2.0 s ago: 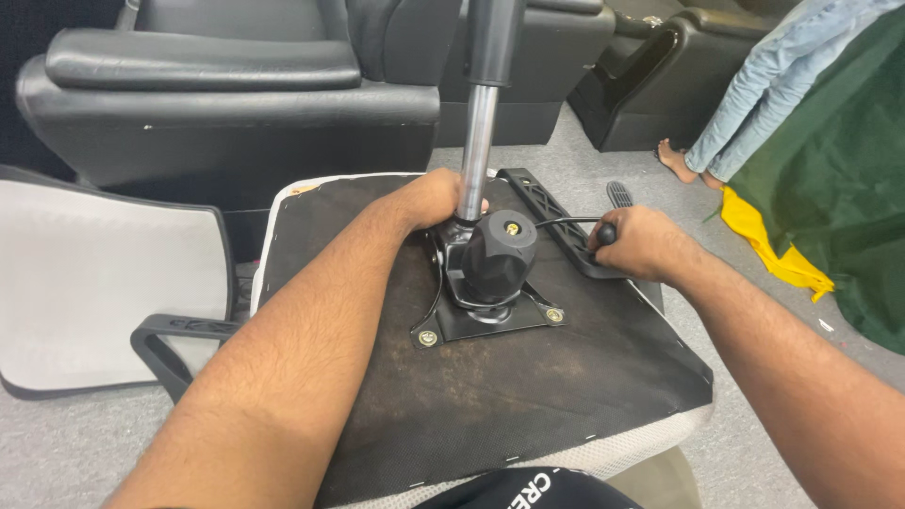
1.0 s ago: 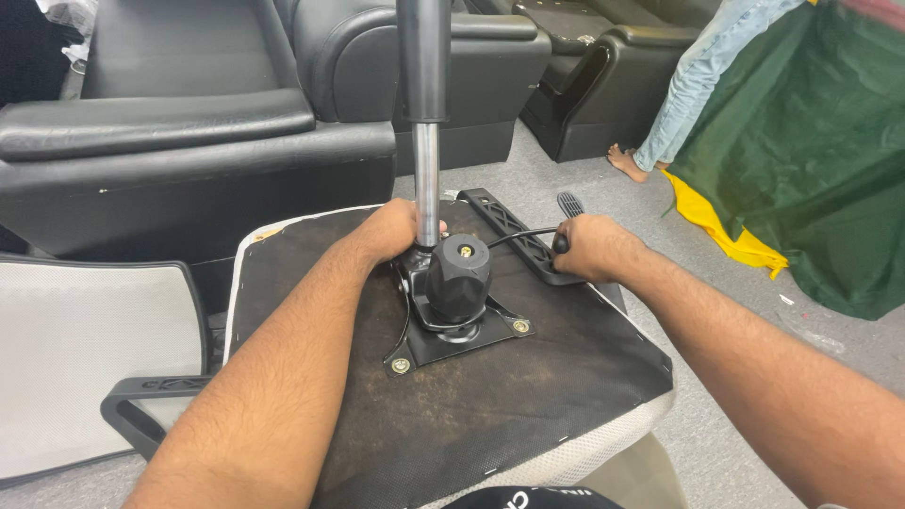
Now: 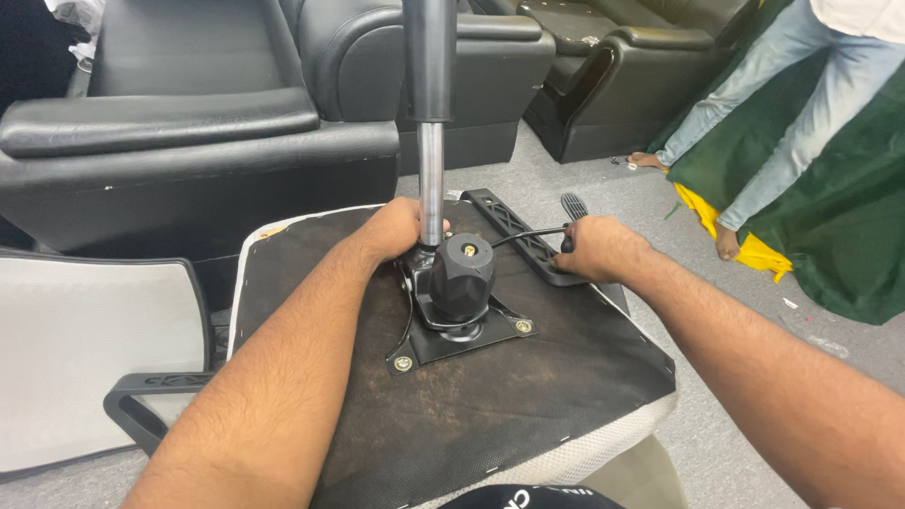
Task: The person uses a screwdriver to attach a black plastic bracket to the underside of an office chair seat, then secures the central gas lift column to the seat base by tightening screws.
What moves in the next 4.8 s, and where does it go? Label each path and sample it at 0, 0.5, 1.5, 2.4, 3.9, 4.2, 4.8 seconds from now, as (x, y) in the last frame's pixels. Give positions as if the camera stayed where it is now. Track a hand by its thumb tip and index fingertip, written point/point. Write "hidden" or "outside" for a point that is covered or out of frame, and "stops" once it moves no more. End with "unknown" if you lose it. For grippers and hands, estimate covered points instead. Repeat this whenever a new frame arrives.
black-handled screwdriver: (568, 242) (565, 244) (562, 244) (553, 221) (565, 154) (548, 145) (529, 123)
left hand: (446, 225)/(441, 230) (446, 227)/(440, 232) (446, 226)/(438, 233) (395, 133)/(414, 145) (428, 153)/(444, 186) (426, 138)/(447, 182) (420, 139)/(445, 174)
right hand: (556, 265)/(575, 249) (553, 263)/(574, 248) (563, 270)/(557, 260) (498, 180)/(507, 173) (575, 115)/(599, 91) (554, 108)/(580, 84) (527, 88)/(542, 75)

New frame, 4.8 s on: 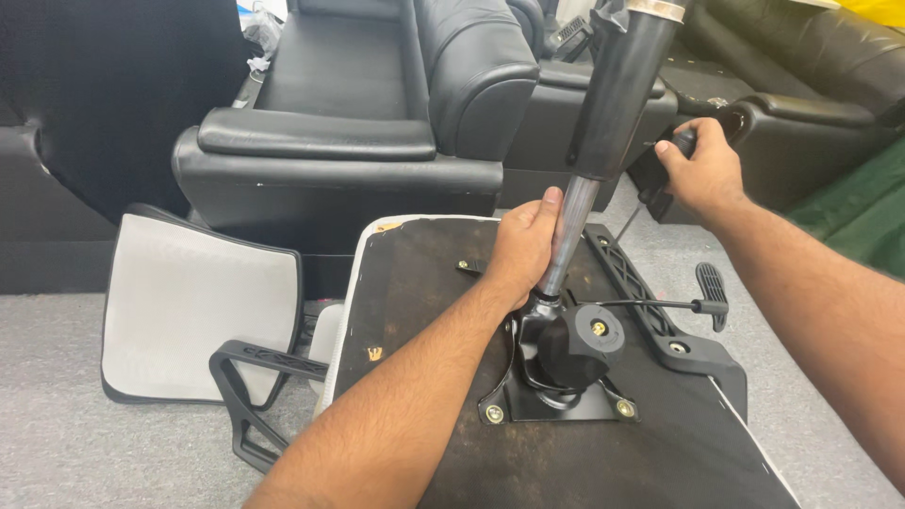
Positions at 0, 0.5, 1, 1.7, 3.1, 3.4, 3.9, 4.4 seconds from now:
black-handled screwdriver: (656, 184) (643, 177) (643, 175) (642, 178) (641, 179) (638, 180) stops
right hand: (663, 148)/(681, 137) (650, 144)/(668, 131) (648, 144)/(666, 130) (648, 145)/(663, 130) (648, 145)/(660, 126) (642, 134)/(655, 135) (635, 136)/(642, 124) (651, 140)/(650, 118)

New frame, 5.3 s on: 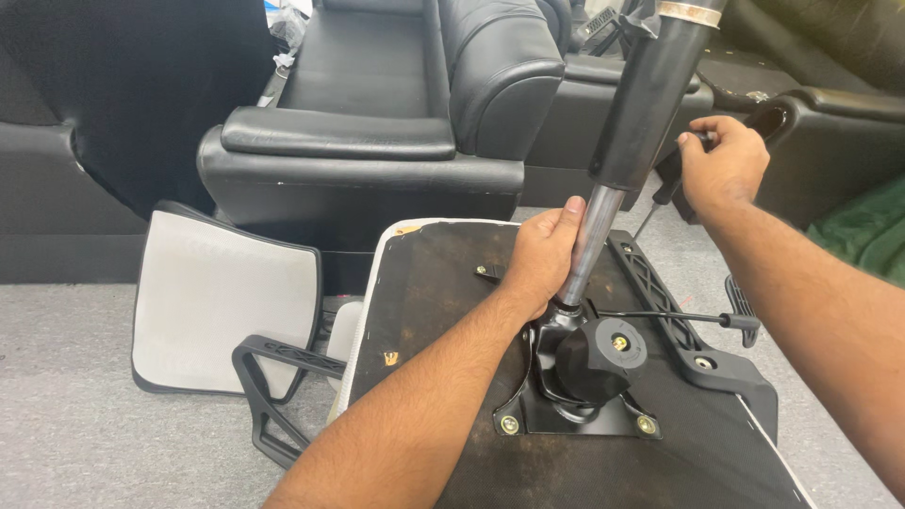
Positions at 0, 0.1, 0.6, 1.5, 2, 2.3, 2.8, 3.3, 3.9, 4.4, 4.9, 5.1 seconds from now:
right hand: (686, 140)/(703, 124) (700, 140)/(708, 124) (699, 141)/(709, 123) (695, 141)/(714, 117) (687, 139)/(712, 108) (673, 138)/(695, 126) (676, 140)/(691, 127) (681, 140)/(694, 128) (692, 134)/(701, 110) (687, 131)/(695, 112) (683, 133)/(701, 105) (678, 140)/(695, 127)

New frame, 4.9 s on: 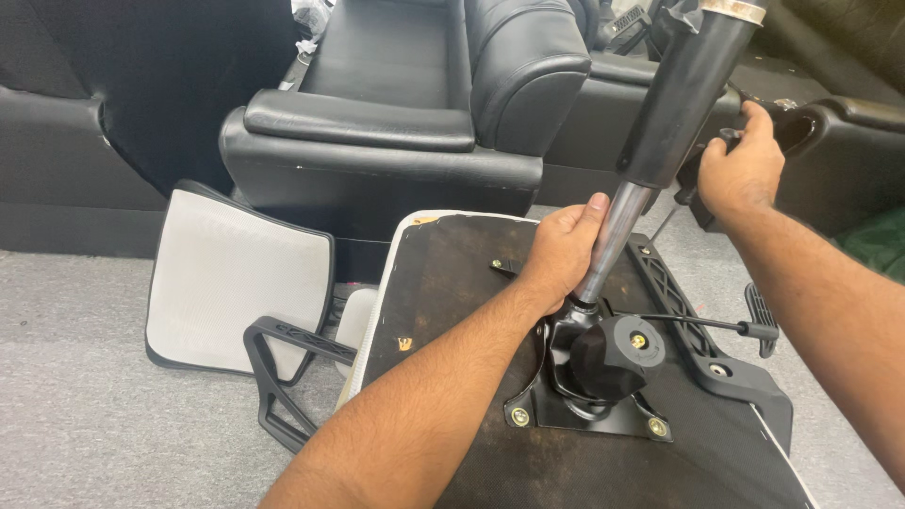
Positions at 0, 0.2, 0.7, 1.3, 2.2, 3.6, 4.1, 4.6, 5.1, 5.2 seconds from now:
black-handled screwdriver: (687, 191) (686, 191) (688, 194) (683, 192) (686, 189) (722, 178) (670, 246) (656, 245) stops
office chair seat with gas lift column: (580, 400) (579, 402) (580, 402) (579, 401) (579, 399) (581, 400) (581, 406) (580, 419) (579, 412) (579, 410)
right hand: (712, 138)/(733, 111) (706, 145)/(724, 133) (707, 145)/(727, 135) (697, 146)/(714, 135) (696, 146)/(719, 130) (753, 133)/(788, 102) (644, 256)/(655, 253) stops

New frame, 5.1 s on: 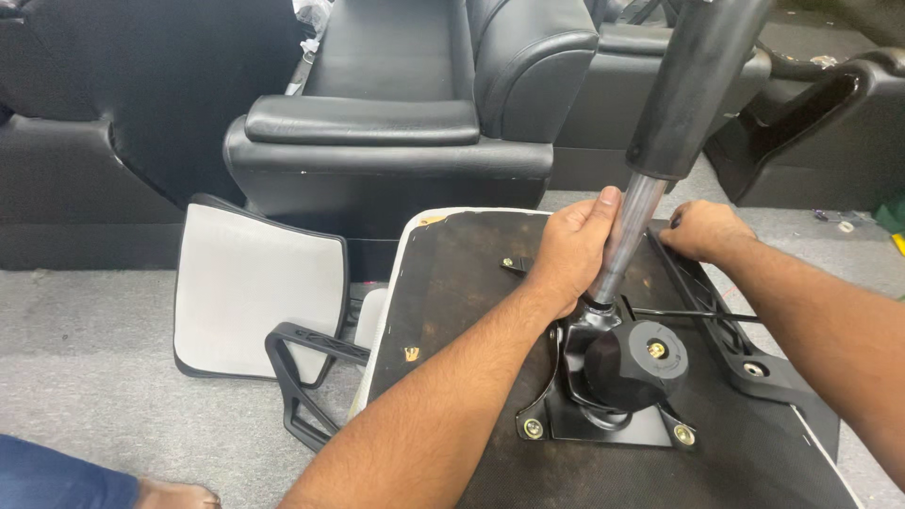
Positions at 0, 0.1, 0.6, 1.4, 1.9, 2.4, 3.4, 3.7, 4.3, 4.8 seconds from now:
left hand: (611, 192)/(624, 231) (608, 190)/(627, 222) (611, 189)/(631, 211) (612, 186)/(632, 215) (611, 188)/(631, 216) (610, 185)/(628, 216) (612, 184)/(630, 222) (610, 186)/(629, 212) (614, 187)/(630, 225) (611, 187)/(632, 215)

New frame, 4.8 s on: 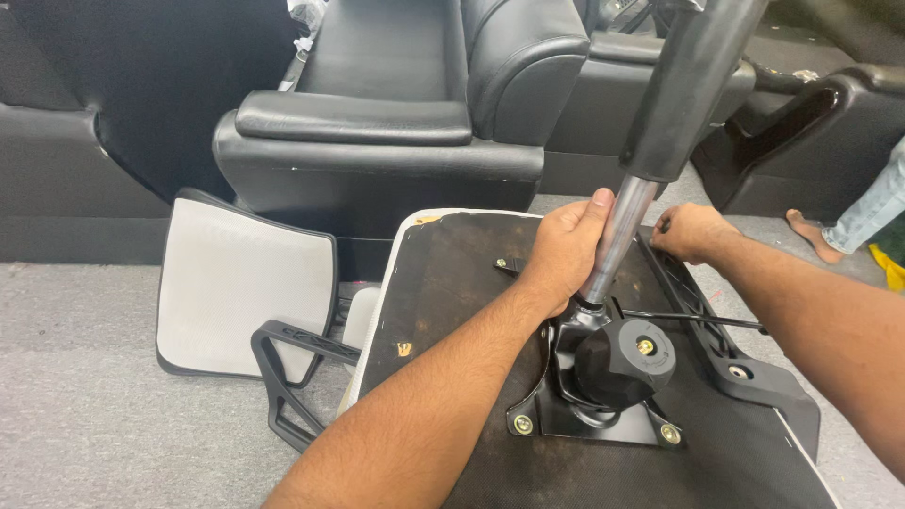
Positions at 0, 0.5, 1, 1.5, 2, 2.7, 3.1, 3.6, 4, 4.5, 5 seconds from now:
black-handled screwdriver: (665, 223) (671, 223) (600, 201) (697, 240) (800, 317) (801, 369) (807, 380) (798, 378) (789, 371) (765, 368) (767, 363)
office chair seat with gas lift column: (587, 406) (587, 404) (586, 402) (586, 402) (585, 412) (588, 425) (592, 428) (592, 428) (587, 426) (591, 427) (595, 436)
left hand: (603, 195)/(622, 223) (597, 192)/(613, 220) (514, 194)/(558, 207) (529, 178)/(546, 216) (592, 254)/(582, 264) (583, 251)/(579, 272) (586, 247)/(584, 266) (587, 250)/(584, 269) (587, 248)/(582, 271) (586, 249)/(583, 270) (590, 255)/(589, 273)
right hand: (652, 242)/(661, 238) (660, 242)/(668, 232) (563, 218)/(568, 211) (669, 171)/(680, 157) (864, 246)/outside outside/(901, 263) (885, 298)/(904, 269) outside/(872, 271) outside/(857, 273) (833, 270)/(819, 272) (770, 295)/(835, 275)

